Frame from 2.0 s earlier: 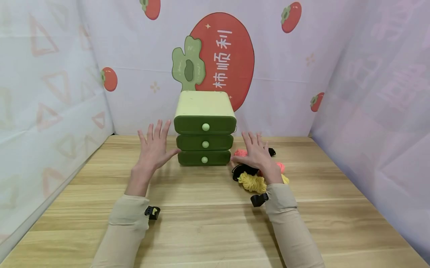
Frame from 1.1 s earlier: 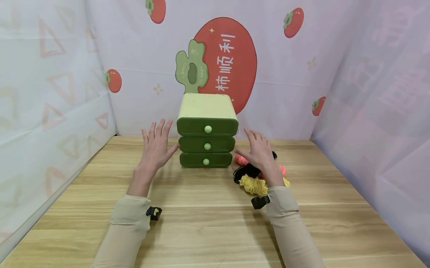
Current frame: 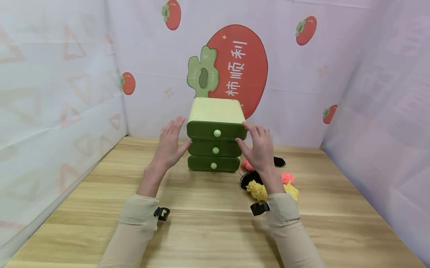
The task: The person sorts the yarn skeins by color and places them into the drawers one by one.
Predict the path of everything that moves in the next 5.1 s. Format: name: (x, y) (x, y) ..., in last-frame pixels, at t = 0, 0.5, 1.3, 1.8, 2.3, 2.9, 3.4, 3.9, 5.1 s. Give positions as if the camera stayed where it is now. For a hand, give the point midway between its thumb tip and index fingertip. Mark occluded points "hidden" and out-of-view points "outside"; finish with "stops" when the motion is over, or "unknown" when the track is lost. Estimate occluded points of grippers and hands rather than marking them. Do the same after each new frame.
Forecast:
green top drawer with round knob: (217, 131) (217, 131) (217, 131) (217, 132) (217, 132) (218, 137) stops
right hand: (239, 131) (223, 132) (216, 134) (216, 135) (216, 137) (217, 142) (217, 145) (217, 145) (248, 135)

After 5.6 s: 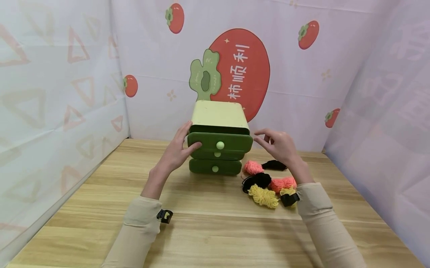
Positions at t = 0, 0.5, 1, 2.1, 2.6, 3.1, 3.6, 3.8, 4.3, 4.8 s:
coral pink yarn skein: (253, 167) (253, 167) (253, 167) (253, 167) (254, 168) (252, 167) (253, 163) (253, 158) (257, 147) (258, 133)
right hand: (255, 139) (254, 152) (253, 159) (255, 167) (256, 169) (259, 169) (258, 165) (258, 160) (261, 148) (266, 135)

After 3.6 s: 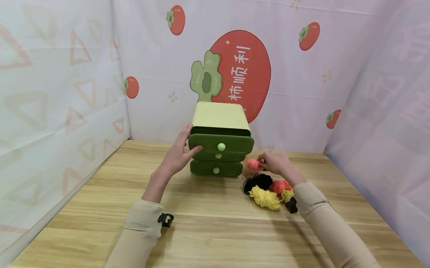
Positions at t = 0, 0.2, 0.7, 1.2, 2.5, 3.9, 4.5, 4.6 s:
coral pink yarn skein: (255, 165) (255, 160) (258, 148) (260, 134) (215, 125) (212, 128) stops
right hand: (260, 166) (259, 161) (262, 149) (267, 136) (221, 125) (217, 126) (215, 133) (214, 134)

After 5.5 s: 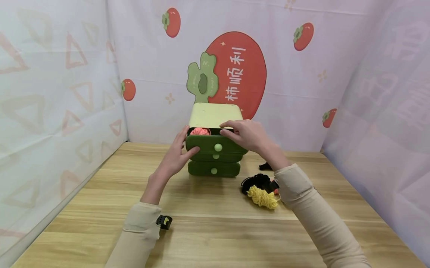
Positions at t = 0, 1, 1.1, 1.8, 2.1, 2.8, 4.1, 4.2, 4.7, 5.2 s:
coral pink yarn skein: (276, 191) (276, 191) (276, 191) (276, 191) (276, 191) (276, 191) (281, 185) (280, 185) (281, 182) (278, 169)
right hand: (220, 131) (243, 137) (245, 139) (262, 158) (269, 164) (277, 178) (285, 187) (285, 187) (286, 182) (284, 171)

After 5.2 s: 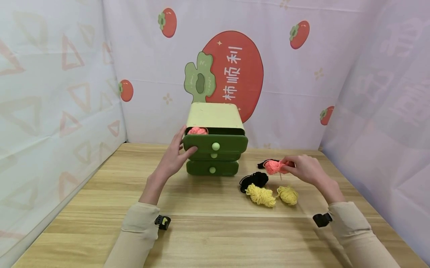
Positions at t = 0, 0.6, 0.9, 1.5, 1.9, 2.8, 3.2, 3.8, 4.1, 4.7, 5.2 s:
coral pink yarn skein: (275, 167) (267, 149) (260, 137) (240, 127) (233, 127) (219, 129) (215, 130) stops
right hand: (282, 169) (275, 151) (269, 139) (249, 127) (241, 127) (227, 135) (220, 134) (213, 142) (213, 148) (213, 146) (212, 143)

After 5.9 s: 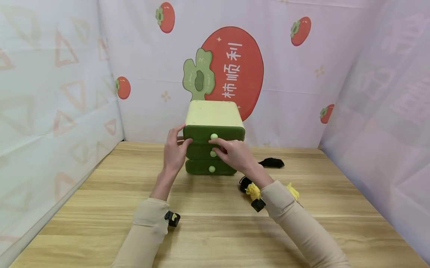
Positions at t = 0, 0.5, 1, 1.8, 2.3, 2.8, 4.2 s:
green middle drawer with round knob: (213, 152) (213, 152) (213, 152) (213, 153) (213, 157) (213, 163) (214, 167)
right hand: (211, 147) (212, 155) (213, 156) (212, 157) (213, 160) (214, 167) (216, 169)

